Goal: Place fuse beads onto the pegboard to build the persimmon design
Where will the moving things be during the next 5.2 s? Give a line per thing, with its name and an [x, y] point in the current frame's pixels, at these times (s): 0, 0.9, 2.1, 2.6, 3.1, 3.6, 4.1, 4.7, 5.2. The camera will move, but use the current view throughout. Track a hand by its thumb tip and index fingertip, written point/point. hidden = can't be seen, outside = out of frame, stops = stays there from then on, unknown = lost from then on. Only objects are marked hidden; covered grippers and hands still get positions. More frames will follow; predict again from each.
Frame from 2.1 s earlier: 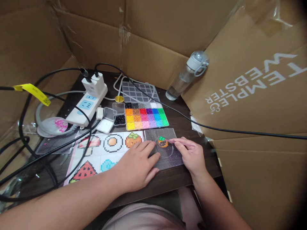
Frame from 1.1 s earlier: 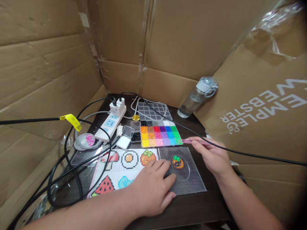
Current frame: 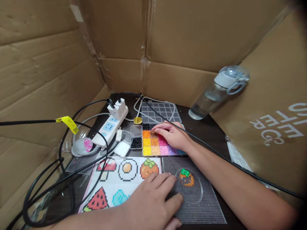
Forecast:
pink tweezers: [162, 130] [168, 123] [211, 184] [210, 183] [210, 184] [208, 156] [164, 127] [163, 130] [162, 130]
left hand: [182, 223]/[180, 197] [181, 226]/[180, 198] [176, 218]/[180, 200] [177, 218]/[180, 200] [177, 218]/[180, 200] [181, 227]/[180, 200] stops
right hand: [156, 128]/[152, 131] [164, 120]/[161, 123] [209, 183]/[201, 180] [208, 182]/[201, 179] [208, 182]/[201, 179] [207, 156]/[200, 153] [160, 127]/[157, 129] [157, 128]/[153, 132] [156, 128]/[154, 133]

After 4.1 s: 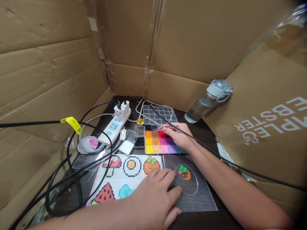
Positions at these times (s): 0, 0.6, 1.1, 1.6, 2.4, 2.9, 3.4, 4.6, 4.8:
pink tweezers: [166, 128] [164, 131] [164, 131] [177, 126] [205, 175] [204, 175] [204, 175] [170, 130] [165, 130]
left hand: [183, 213]/[181, 191] [182, 212]/[181, 190] [183, 213]/[180, 191] [183, 212]/[181, 190] [178, 209]/[180, 191] [178, 208]/[181, 191] [178, 208]/[181, 191] [182, 212]/[181, 191] [182, 211]/[182, 190]
right hand: [162, 128]/[159, 130] [159, 129]/[156, 132] [158, 129]/[156, 133] [172, 123]/[171, 127] [205, 174]/[198, 172] [204, 174]/[197, 173] [203, 174]/[197, 172] [165, 129]/[163, 130] [161, 129]/[157, 131]

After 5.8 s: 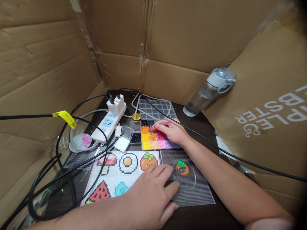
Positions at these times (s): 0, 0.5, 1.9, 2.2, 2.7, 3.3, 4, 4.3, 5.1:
pink tweezers: [161, 126] [161, 125] [203, 168] stops
right hand: [155, 125]/[152, 129] [156, 125]/[153, 129] [204, 167]/[198, 167] stops

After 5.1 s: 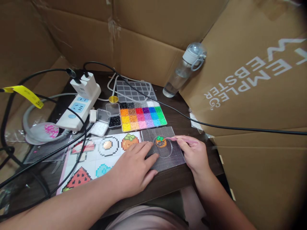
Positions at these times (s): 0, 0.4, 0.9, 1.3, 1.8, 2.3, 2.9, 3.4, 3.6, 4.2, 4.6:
pink tweezers: [176, 139] [176, 139] [177, 137] [165, 109] [141, 103] [140, 105] [139, 106] [142, 103] [145, 99] [180, 126] [178, 138]
right hand: [177, 138]/[172, 138] [177, 138]/[172, 139] [179, 136]/[174, 136] [162, 107]/[160, 110] [136, 102]/[133, 106] [133, 105]/[130, 110] [133, 105]/[130, 110] [135, 101]/[133, 105] [140, 96]/[139, 102] [180, 123]/[175, 125] [178, 136]/[173, 138]

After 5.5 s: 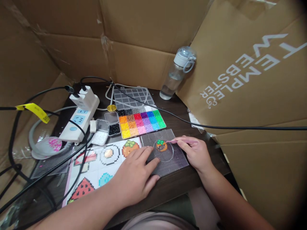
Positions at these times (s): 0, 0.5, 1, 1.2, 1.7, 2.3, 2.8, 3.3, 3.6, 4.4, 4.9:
pink tweezers: [177, 141] [177, 141] [176, 142] [176, 142] [176, 142] [181, 129] [170, 108] [173, 103] [173, 104] [170, 107] [171, 109]
right hand: [177, 139]/[172, 142] [177, 140]/[172, 141] [176, 141]/[172, 143] [176, 141]/[171, 143] [176, 140]/[172, 142] [181, 126]/[177, 128] [170, 103]/[168, 106] [177, 100]/[177, 102] [175, 100]/[177, 105] [171, 105]/[174, 106] [170, 107]/[171, 104]

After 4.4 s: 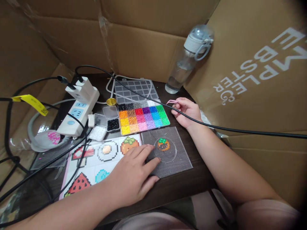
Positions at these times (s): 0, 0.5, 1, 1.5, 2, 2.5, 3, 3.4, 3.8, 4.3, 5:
pink tweezers: [176, 102] [176, 104] [168, 102] [134, 104] [135, 109] [134, 109] [134, 110] [137, 105] [163, 107] [177, 145] [173, 144]
left hand: [155, 176]/[160, 160] [155, 177]/[160, 161] [157, 182]/[159, 162] [158, 184]/[158, 163] [158, 183]/[158, 163] [158, 182]/[158, 163] [158, 183]/[158, 163] [158, 183]/[158, 163] [156, 181]/[158, 162] [154, 177]/[159, 162] [155, 177]/[159, 162]
right hand: [176, 100]/[180, 101] [175, 102]/[177, 99] [168, 101]/[167, 99] [130, 103]/[130, 104] [129, 110]/[128, 111] [128, 110]/[129, 112] [128, 110]/[128, 113] [130, 104]/[132, 106] [157, 105]/[159, 106] [174, 144]/[171, 145] [170, 145]/[166, 145]

